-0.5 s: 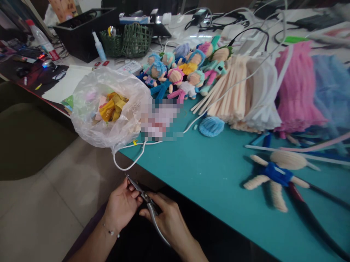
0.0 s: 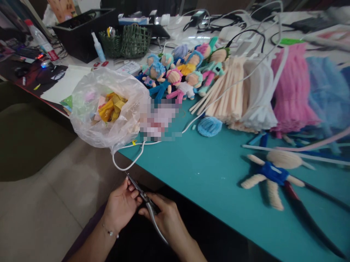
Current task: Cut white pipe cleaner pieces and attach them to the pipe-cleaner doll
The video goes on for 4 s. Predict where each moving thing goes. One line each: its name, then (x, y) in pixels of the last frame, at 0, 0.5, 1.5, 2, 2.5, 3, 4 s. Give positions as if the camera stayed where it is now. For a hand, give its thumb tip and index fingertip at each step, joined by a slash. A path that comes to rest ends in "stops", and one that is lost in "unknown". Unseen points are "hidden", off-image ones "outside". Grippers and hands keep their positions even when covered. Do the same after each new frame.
silver scissors: (147, 200) (150, 199) (147, 201) (146, 201) (151, 196) (157, 205) (156, 203)
right hand: (137, 208)/(139, 196) (142, 205)/(144, 193) (139, 210)/(140, 196) (139, 211)/(140, 196) (146, 202)/(145, 189) (148, 215)/(148, 201) (149, 213)/(147, 198)

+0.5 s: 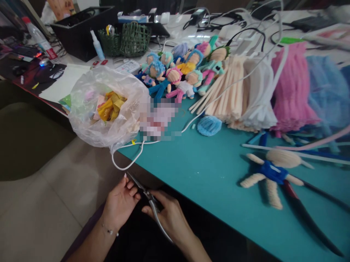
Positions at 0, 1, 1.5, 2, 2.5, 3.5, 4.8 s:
silver scissors: (150, 199) (146, 200) (145, 201) (151, 195) (156, 205) (156, 203) hidden
right hand: (141, 204)/(143, 193) (139, 209)/(140, 195) (138, 211)/(139, 196) (146, 201)/(144, 189) (148, 215)/(147, 200) (148, 212)/(147, 198) unknown

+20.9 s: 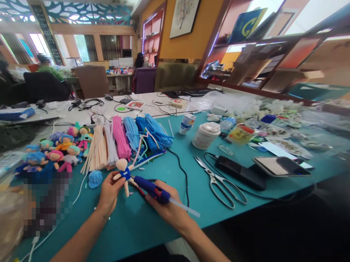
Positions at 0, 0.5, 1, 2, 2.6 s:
blue hot glue gun: (154, 191) (147, 191) stops
right hand: (147, 193)/(152, 197) (141, 193)/(147, 198) (141, 193)/(146, 198) (141, 193)/(144, 197) (141, 192)/(144, 195)

